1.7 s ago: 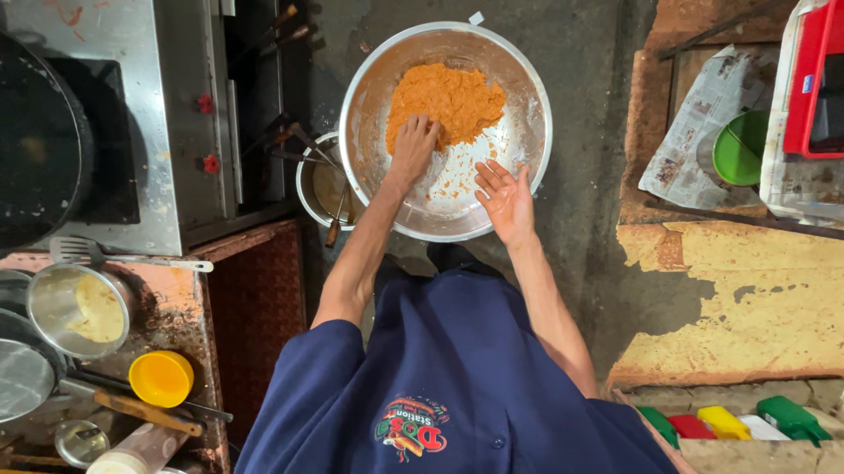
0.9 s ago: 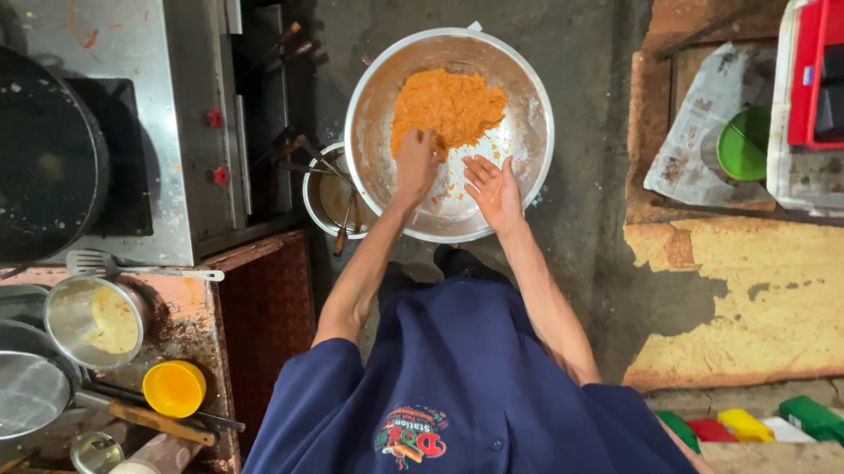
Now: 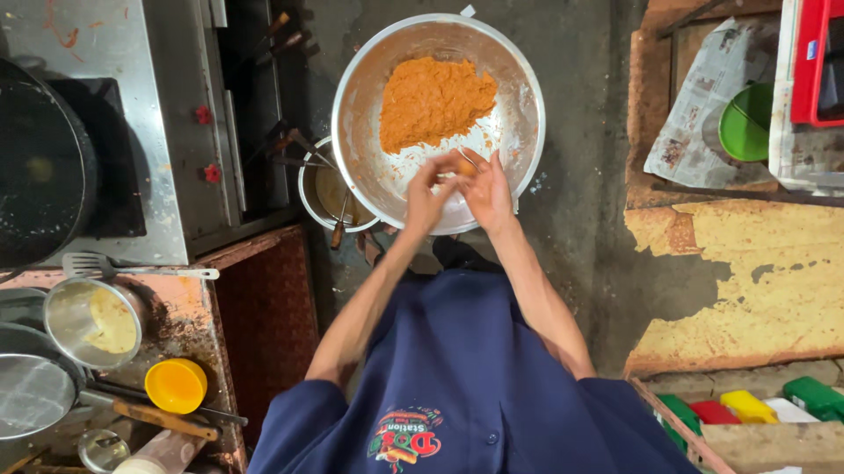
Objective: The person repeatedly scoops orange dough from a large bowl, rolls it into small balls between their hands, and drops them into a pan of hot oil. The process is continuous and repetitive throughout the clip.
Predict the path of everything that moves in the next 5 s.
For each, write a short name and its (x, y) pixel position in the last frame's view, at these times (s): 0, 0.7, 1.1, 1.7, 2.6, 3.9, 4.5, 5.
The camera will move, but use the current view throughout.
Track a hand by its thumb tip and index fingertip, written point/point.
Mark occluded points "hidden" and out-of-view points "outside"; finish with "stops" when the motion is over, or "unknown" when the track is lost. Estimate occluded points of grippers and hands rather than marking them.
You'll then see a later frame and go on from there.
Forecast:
small orange dough ball: (466, 167) (416, 212) (393, 202) (356, 210) (321, 231) (262, 255) hidden hidden
left hand: (458, 180)/(452, 162) (390, 214)/(386, 132) (368, 239)/(355, 147) (339, 249)/(308, 152) (293, 262)/(247, 165) (215, 307)/(165, 204) (237, 181)/(254, 173) (152, 180)/(159, 182)
right hand: (499, 151)/(466, 151) (454, 154)/(402, 123) (430, 161)/(383, 129) (398, 167)/(348, 133) (343, 165)/(296, 130) (270, 190)/(239, 166) (248, 183)/(229, 145) (361, 180)/(341, 165)

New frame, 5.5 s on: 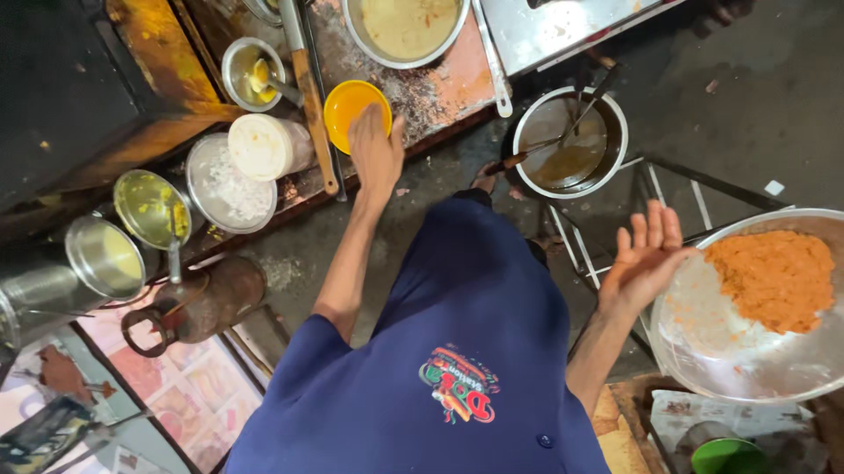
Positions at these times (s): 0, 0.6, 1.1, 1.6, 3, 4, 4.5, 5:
small orange dough ball: hidden hidden hidden hidden (645, 260) (766, 373) (785, 398) (796, 409)
left hand: (400, 119)/(378, 102) (366, 76)/(358, 72) (727, 305)/(748, 267) (678, 232)/(678, 223) (643, 260)/(648, 261) (802, 413)/outside (794, 432)/outside (831, 440)/outside
right hand: (698, 251)/(669, 210) (689, 263)/(657, 226) (739, 269)/(719, 217) (734, 355)/(705, 301) (698, 312)/(676, 292) (801, 378)/(773, 300) outside/(818, 310) outside/(837, 316)

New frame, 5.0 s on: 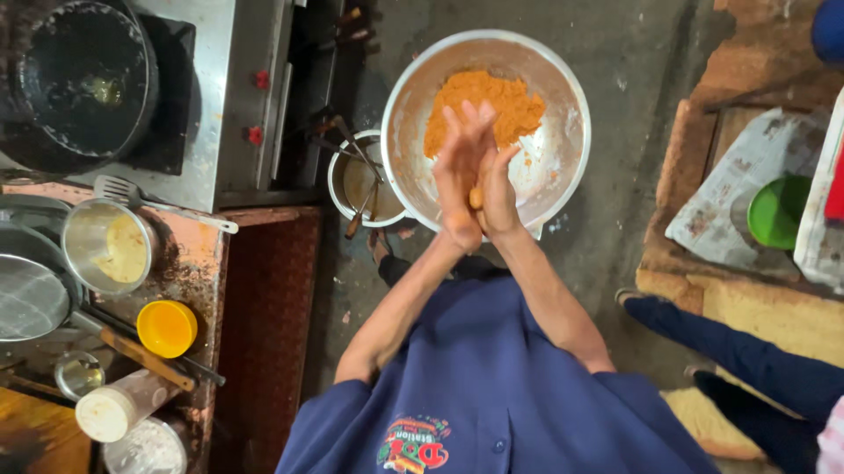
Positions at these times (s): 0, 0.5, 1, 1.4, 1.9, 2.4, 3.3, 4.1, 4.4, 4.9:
small orange dough ball: (476, 198) (460, 187) (458, 178) (463, 203) (458, 189) (462, 188) (452, 186) (427, 185) (430, 180) hidden
left hand: (454, 210)/(448, 102) (449, 217)/(437, 113) (441, 219)/(428, 117) (446, 213)/(432, 118) (450, 209)/(440, 112) (451, 210)/(433, 124) (442, 224)/(425, 128) (388, 181)/(382, 99) (399, 150)/(422, 145) (204, 107)/(206, 108)
right hand: (514, 147)/(464, 106) (509, 151)/(455, 114) (506, 145)/(449, 112) (507, 146)/(454, 109) (506, 145)/(451, 111) (500, 150)/(449, 120) (494, 143)/(434, 120) (474, 130)/(428, 88) (442, 122)/(414, 71) (483, 155)/(453, 132)

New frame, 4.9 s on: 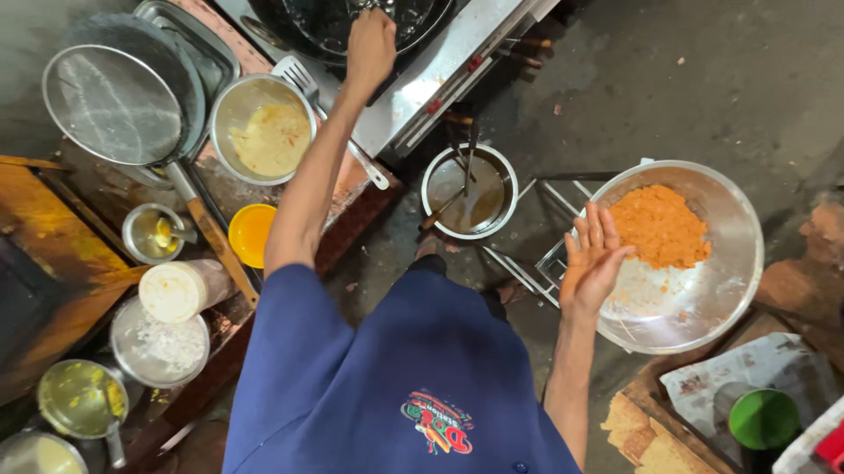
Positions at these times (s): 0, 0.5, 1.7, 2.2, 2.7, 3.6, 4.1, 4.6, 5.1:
small orange dough ball: hidden hidden hidden hidden hidden (660, 297) (676, 305) (696, 315) (724, 329)
left hand: (393, 29)/(392, 31) (334, 50)/(329, 45) (621, 258)/(615, 211) (590, 215)/(592, 209) (566, 231)/(571, 227) (658, 302)/(675, 300) (729, 341)/(750, 308) (753, 369)/(820, 313) (774, 348)/(824, 271)
right hand: (635, 250)/(606, 211) (625, 259)/(597, 226) (646, 207)/(606, 164) (719, 307)/(675, 261) (657, 297)/(624, 263) (696, 278)/(675, 249) (718, 286)/(687, 244) (769, 338)/(724, 257) (792, 318)/(745, 232)

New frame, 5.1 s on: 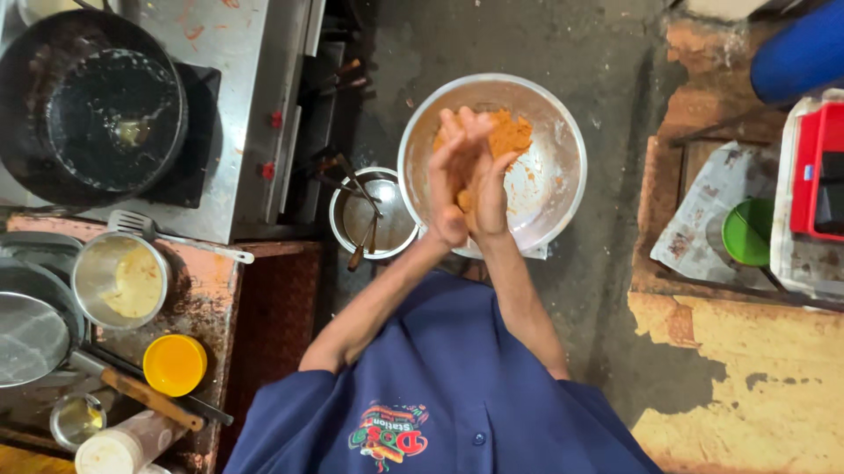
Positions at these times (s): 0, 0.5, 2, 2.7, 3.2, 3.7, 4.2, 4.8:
small orange dough ball: (466, 200) (464, 183) (464, 195) (469, 192) (462, 188) (469, 176) (463, 187) (441, 188)
left hand: (454, 194)/(455, 112) (450, 185)/(457, 105) (457, 180)/(465, 109) (445, 183)/(456, 104) (450, 188)/(464, 107) (449, 187)/(466, 105) (436, 185)/(452, 99) (428, 190)/(434, 103)
right hand: (513, 154)/(461, 114) (511, 147)/(461, 114) (506, 153)/(467, 119) (512, 145)/(465, 115) (514, 140)/(467, 108) (511, 140)/(471, 107) (502, 140)/(464, 108) (489, 136)/(444, 106)

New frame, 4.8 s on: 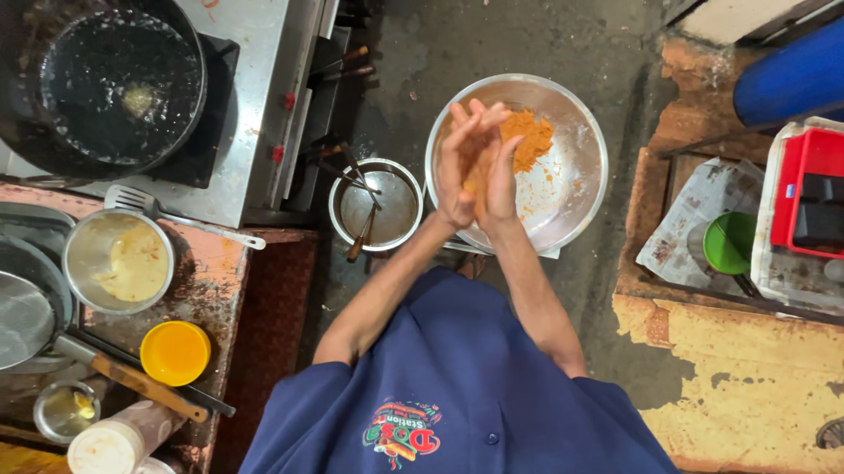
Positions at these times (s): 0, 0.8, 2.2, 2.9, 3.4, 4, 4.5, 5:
small orange dough ball: (470, 188) (412, 178) hidden hidden hidden hidden hidden hidden
left hand: (465, 190)/(474, 101) (388, 172)/(394, 100) (389, 164)/(383, 154) (475, 187)/(476, 172) (465, 183)/(469, 180) (476, 185)/(480, 181) (473, 193)/(481, 183) (501, 192)/(498, 183)
right hand: (520, 139)/(472, 104) (460, 128)/(429, 98) (527, 195)/(506, 181) (535, 189)/(509, 190) (536, 184)/(506, 184) (541, 182)/(512, 179) stops

